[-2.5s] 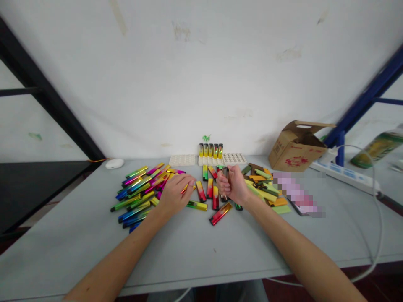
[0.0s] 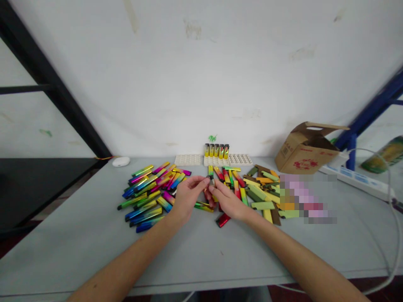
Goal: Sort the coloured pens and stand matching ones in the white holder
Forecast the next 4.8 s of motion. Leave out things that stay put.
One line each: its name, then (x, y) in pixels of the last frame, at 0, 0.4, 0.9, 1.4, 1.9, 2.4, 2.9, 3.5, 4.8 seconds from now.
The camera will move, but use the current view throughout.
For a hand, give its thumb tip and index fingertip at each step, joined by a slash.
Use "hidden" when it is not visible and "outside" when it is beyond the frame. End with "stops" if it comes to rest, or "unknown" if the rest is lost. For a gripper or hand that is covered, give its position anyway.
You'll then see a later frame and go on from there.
silver and gold lighter: (213, 185) (212, 185) (212, 185) (212, 185) (212, 183) (212, 181) (232, 178) stops
left hand: (211, 180)/(209, 183) (210, 180)/(209, 187) (209, 179)/(208, 179) (210, 180)/(209, 180) (209, 178)/(208, 178) (208, 177)/(207, 179) (196, 172)/(199, 176) (195, 172)/(197, 179) (191, 172)/(192, 178)
right hand: (207, 186)/(211, 195) (208, 187)/(211, 196) (207, 186)/(211, 195) (208, 186)/(212, 194) (208, 185)/(211, 193) (209, 180)/(210, 188) (231, 166)/(231, 179) (231, 170)/(231, 179) (231, 170)/(231, 179)

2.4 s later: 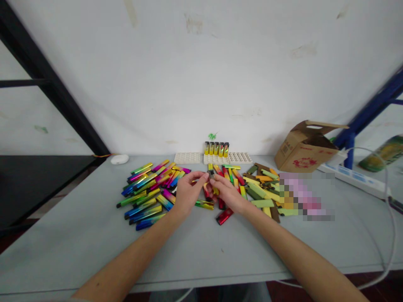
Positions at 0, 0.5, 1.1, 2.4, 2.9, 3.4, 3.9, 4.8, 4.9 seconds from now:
silver and gold lighter: (212, 180) (232, 176) (232, 177) (232, 177) (231, 177) stops
left hand: (208, 175)/(207, 177) (196, 170)/(199, 174) (195, 170)/(197, 177) (191, 170)/(192, 176) stops
right hand: (209, 178)/(211, 186) (232, 164)/(231, 177) (231, 168)/(232, 177) (231, 168)/(231, 177) (230, 170)/(230, 177) (227, 169)/(226, 179) (228, 169)/(227, 180) (227, 175)/(225, 172) (226, 175)/(224, 172)

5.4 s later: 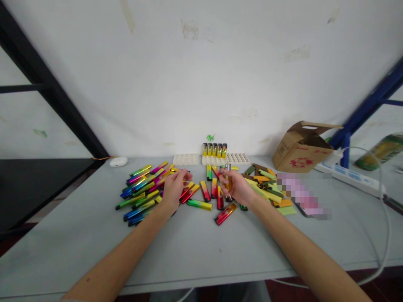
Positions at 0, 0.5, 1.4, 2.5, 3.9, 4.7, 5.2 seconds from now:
silver and gold lighter: (229, 177) (225, 175) (225, 170) (215, 152) hidden hidden hidden
left hand: (188, 171)/(190, 177) (187, 171)/(190, 177) (181, 169)/(187, 174) (188, 171)/(192, 179) (192, 174)/(194, 182) (184, 180)/(193, 178) (188, 179)/(195, 178)
right hand: (221, 172)/(225, 175) (217, 176)/(221, 178) (220, 171)/(220, 169) (214, 152)/(216, 150) (227, 166)/(224, 165) (206, 212)/(201, 195) (208, 198)/(206, 187)

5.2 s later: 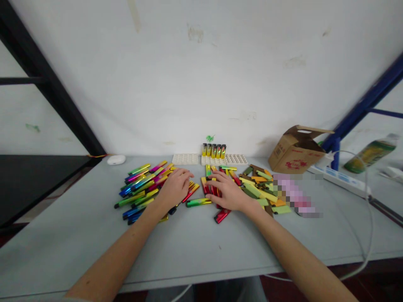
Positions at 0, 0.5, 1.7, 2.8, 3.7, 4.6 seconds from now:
green and gold lighter: hidden hidden (226, 175) (223, 173) (230, 168) (231, 168)
left hand: (187, 178)/(194, 178) (196, 184)/(197, 188) (196, 185)/(198, 187) (197, 186)/(199, 184) stops
right hand: (208, 197)/(205, 186) (210, 193)/(206, 188) (224, 176)/(228, 180) (225, 176)/(221, 174) (226, 168)/(229, 163) (229, 164)/(225, 164)

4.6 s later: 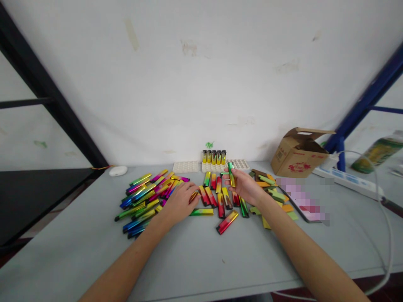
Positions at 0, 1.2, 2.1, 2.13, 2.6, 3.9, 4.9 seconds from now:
right hand: (229, 170)/(226, 170) (231, 172)/(221, 171) (234, 171)/(227, 169) (234, 171)/(227, 169) (237, 168)/(228, 168) (232, 172)/(226, 173) (237, 166)/(238, 180)

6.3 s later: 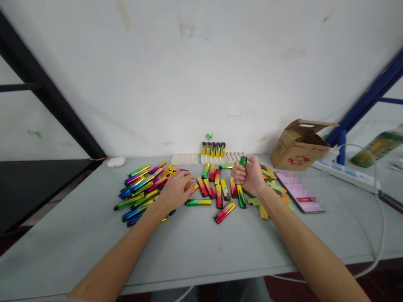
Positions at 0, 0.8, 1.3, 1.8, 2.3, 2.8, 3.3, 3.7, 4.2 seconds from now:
green and gold lighter: (242, 166) (251, 161) (245, 165) (228, 167) (234, 172) hidden hidden hidden hidden
silver and gold lighter: (225, 190) (225, 190) (225, 190) (225, 190) (225, 190) (224, 191) (219, 181) (223, 165) (227, 169)
left hand: (194, 183)/(195, 180) (194, 182)/(196, 181) (195, 182)/(197, 181) (196, 183)/(198, 182) (196, 184)/(198, 182) (193, 178)/(195, 169) (187, 169)/(189, 166) (191, 172)/(191, 169) (192, 174)/(194, 174)
right hand: (244, 155)/(245, 169) (254, 149)/(253, 164) (246, 154)/(245, 168) (226, 170)/(226, 169) (225, 174)/(229, 173) (231, 189)/(220, 190) (224, 183)/(218, 181) (221, 171)/(220, 171) (224, 166)/(220, 169)

